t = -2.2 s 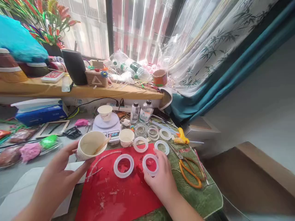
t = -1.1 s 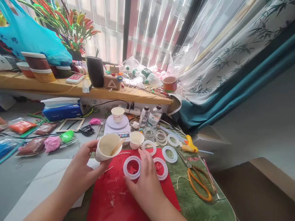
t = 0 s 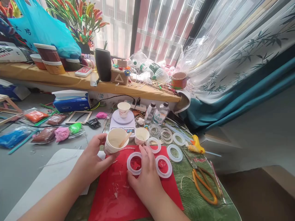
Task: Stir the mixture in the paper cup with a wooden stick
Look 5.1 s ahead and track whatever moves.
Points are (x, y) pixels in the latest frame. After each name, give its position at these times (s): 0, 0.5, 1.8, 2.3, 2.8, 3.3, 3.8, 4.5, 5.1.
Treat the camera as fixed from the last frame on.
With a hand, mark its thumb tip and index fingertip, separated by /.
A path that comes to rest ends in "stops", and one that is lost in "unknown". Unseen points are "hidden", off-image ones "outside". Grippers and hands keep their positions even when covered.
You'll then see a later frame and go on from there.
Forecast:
paper cup with mixture: (117, 141) (115, 141) (115, 141) (116, 141) (116, 141) (117, 143) (124, 157) (125, 156) (125, 143)
wooden stir stick: (125, 140) (124, 140) (124, 139) (124, 141) (124, 140) (124, 145) (132, 155) (135, 153) (136, 146)
left hand: (116, 151)/(110, 138) (115, 150)/(109, 137) (114, 150)/(107, 137) (115, 150)/(109, 137) (113, 151)/(109, 138) (114, 152)/(110, 138) (114, 159)/(122, 146) (117, 156)/(124, 145) (123, 156)/(121, 140)
right hand: (134, 170)/(140, 147) (134, 171)/(138, 148) (136, 173)/(137, 149) (135, 172)/(137, 149) (136, 171)/(137, 149) (138, 169)/(133, 165) (140, 155)/(144, 170) (142, 159)/(147, 171) (137, 164)/(136, 154)

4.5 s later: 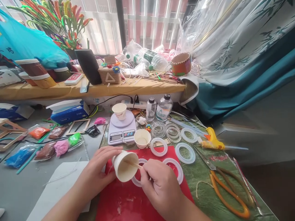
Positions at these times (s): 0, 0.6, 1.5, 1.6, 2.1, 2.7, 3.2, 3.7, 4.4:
paper cup with mixture: (125, 166) (121, 154) (156, 173) (155, 172) (155, 175) (151, 180) (151, 182) (150, 178) (148, 187)
wooden stir stick: (134, 165) (134, 155) (164, 179) (164, 178) (163, 183) (159, 187) (159, 187) (159, 184) (157, 194)
thin clear plastic strip: hidden hidden (115, 164) (115, 164) (105, 161) (95, 172) (87, 170) (84, 150) (71, 157)
left hand: (117, 166)/(122, 153) (119, 169)/(117, 149) (101, 175)/(102, 177) (106, 175)/(105, 177) (94, 161)/(99, 153) (82, 191)/(87, 179) (73, 189)/(80, 178) (77, 159)/(71, 156) (46, 168)/(52, 161)
right hand: (142, 171)/(149, 186) (135, 180)/(135, 165) (147, 187)/(150, 168) (147, 186)/(150, 167) (145, 191)/(148, 169) (143, 199)/(146, 181) (142, 198)/(145, 172) (142, 196)/(145, 171) (140, 205)/(142, 179)

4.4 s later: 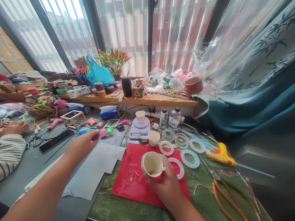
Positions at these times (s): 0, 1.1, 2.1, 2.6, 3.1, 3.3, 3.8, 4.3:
paper cup with mixture: (153, 165) (152, 165) (152, 165) (152, 165) (151, 165) (154, 164) (156, 159) (149, 153)
wooden stir stick: (158, 171) (158, 170) (157, 171) (157, 170) (156, 171) (158, 170) (161, 164) (152, 153)
thin clear plastic strip: (108, 137) (125, 140) (122, 144) (118, 135) (117, 136) (117, 137) stops
left hand: (97, 138)/(99, 137) (123, 143)/(123, 138) (116, 143)/(119, 141) (116, 135)/(116, 131) (119, 137)/(116, 140) (129, 146)/(133, 142) (152, 168)/(155, 150) (144, 154)/(147, 143)
right hand: (145, 172)/(149, 159) (145, 173)/(149, 158) (145, 173)/(149, 158) (145, 172)/(149, 158) (145, 174)/(148, 158) (145, 170)/(151, 156) (147, 167)/(153, 151) (157, 154)/(157, 160)

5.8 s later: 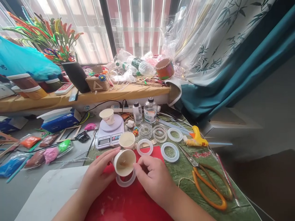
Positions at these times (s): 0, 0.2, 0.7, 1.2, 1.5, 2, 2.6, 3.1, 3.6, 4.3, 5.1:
paper cup with mixture: (124, 163) (125, 162) (126, 164) (126, 164) (126, 165) (127, 165) (126, 165) (126, 165) (126, 165) (123, 169) (119, 172)
left hand: (118, 165)/(119, 150) (118, 165)/(120, 150) (117, 166)/(121, 152) (117, 166)/(121, 151) (117, 166)/(121, 152) (119, 167)/(122, 152) (117, 167)/(121, 152) (118, 167)/(122, 153) (119, 167)/(122, 152) (119, 167)/(119, 155) (122, 168)/(122, 160)
right hand: (135, 164)/(140, 174) (134, 163)/(140, 173) (134, 166)/(139, 175) (134, 164)/(140, 174) (135, 163)/(141, 173) (135, 163)/(141, 172) (135, 163)/(141, 172) (136, 163)/(141, 172) (136, 165)/(142, 175) (137, 161)/(142, 172) (134, 168)/(138, 180)

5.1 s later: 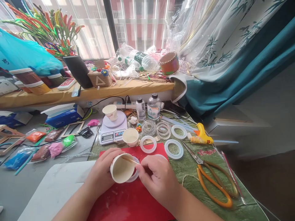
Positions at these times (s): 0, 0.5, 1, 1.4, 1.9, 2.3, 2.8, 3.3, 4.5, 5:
paper cup with mixture: (123, 168) (123, 171) (125, 170) (125, 167) (126, 164) (126, 163) (126, 163) (128, 164) (125, 161) (125, 161)
wooden stir stick: (130, 161) (130, 161) (131, 163) (129, 168) (130, 165) (131, 161) (128, 165) (131, 164) (133, 156) (135, 155)
left hand: (126, 164)/(126, 156) (126, 172)/(125, 157) (127, 172)/(122, 154) (127, 170)/(122, 154) (125, 167)/(124, 150) (125, 166)/(123, 149) (125, 167)/(121, 149) (123, 166)/(122, 153) (123, 163)/(121, 149) (123, 163)/(121, 148)
right hand: (138, 164)/(143, 176) (139, 164)/(142, 175) (139, 166)/(144, 178) (137, 168)/(141, 178) (138, 166)/(142, 176) (137, 167)/(141, 177) (138, 167)/(141, 177) (138, 165)/(141, 177) (138, 165)/(143, 174) (140, 158)/(146, 168)

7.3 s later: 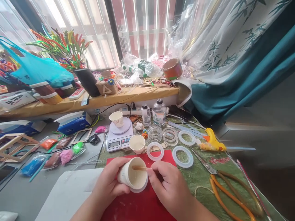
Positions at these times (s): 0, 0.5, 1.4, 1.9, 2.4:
left hand: (128, 196)/(131, 163) (122, 197)/(126, 163) (125, 197)/(125, 160) (132, 176)/(125, 156) (132, 171)/(128, 156)
right hand: (149, 169)/(151, 181) (149, 170)/(150, 182) (148, 171)/(150, 184) (146, 171)/(151, 184) (146, 174)/(153, 186)

